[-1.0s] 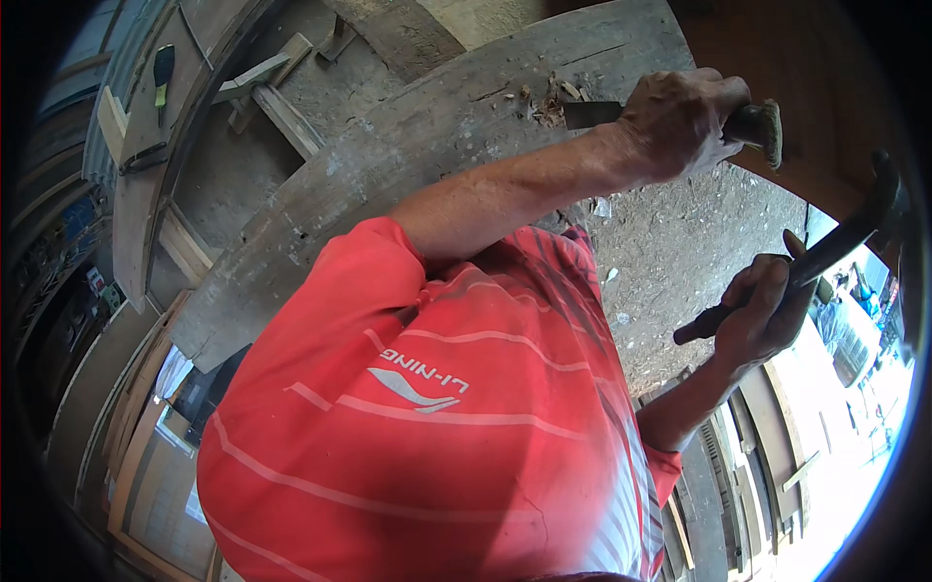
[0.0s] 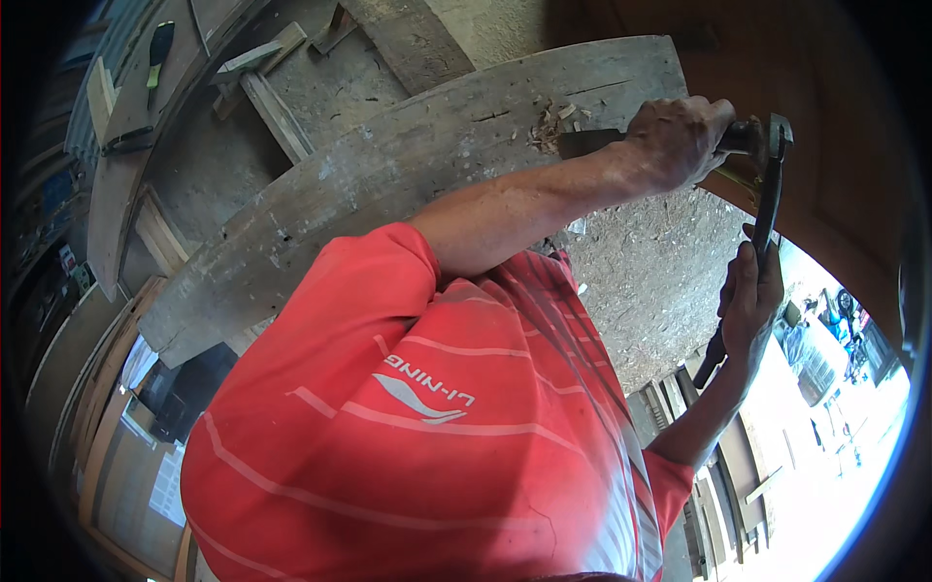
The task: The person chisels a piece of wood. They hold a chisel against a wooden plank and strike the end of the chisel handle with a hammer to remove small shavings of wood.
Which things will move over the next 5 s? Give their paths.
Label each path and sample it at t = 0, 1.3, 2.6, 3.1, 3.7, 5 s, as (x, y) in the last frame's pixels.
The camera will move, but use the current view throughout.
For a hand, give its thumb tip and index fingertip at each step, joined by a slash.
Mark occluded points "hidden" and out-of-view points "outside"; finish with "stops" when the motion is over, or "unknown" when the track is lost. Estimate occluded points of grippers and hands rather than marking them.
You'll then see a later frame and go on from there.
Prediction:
wood chisel with mushroomed handle: (660, 141) (496, 164) (471, 95) (491, 69) (523, 91) (570, 249)
claw hammer with dark handle: (759, 247) (676, 288) (615, 234) (596, 193) (587, 183) (593, 275)
left hand: (725, 151)/(714, 125) (567, 187)/(564, 166) (537, 120)/(522, 74) (518, 105)/(493, 59) (556, 138)/(543, 89) (623, 240)/(630, 210)
right hand: (747, 243)/(742, 233) (669, 286)/(661, 275) (597, 257)/(599, 249) (572, 228)/(583, 215) (556, 217)/(578, 197) outside

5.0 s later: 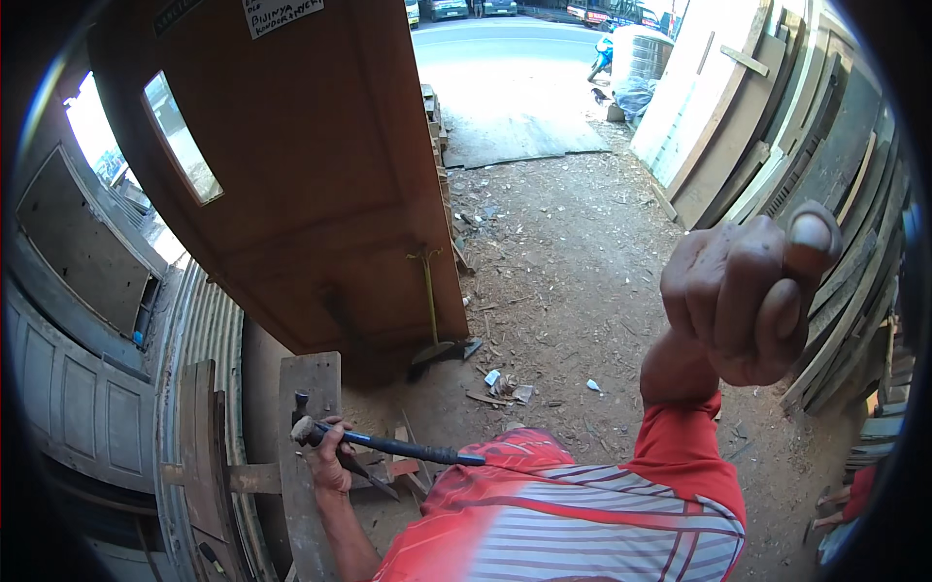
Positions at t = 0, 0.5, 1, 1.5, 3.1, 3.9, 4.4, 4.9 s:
wood chisel with mushroomed handle: (344, 458) (347, 454) (348, 463) (367, 509) (395, 542) (373, 552) (365, 536) (344, 545)
claw hammer with dark handle: (382, 444) (385, 438) (386, 446) (399, 483) (424, 519) (404, 538) (398, 531) (382, 523)
left hand: (336, 429)/(332, 419) (342, 423)/(337, 416) (344, 435)/(338, 427) (354, 485)/(349, 479) (396, 525)/(386, 522) (381, 537)/(368, 533) (378, 527)/(367, 520) (351, 525)/(337, 518)
right hand: (817, 339)/(825, 231) (794, 302)/(786, 205) (529, 384)/(490, 370) (575, 424)/(578, 430) (621, 360)/(634, 370) (493, 382)/(488, 373) outside (424, 540)/(422, 516)

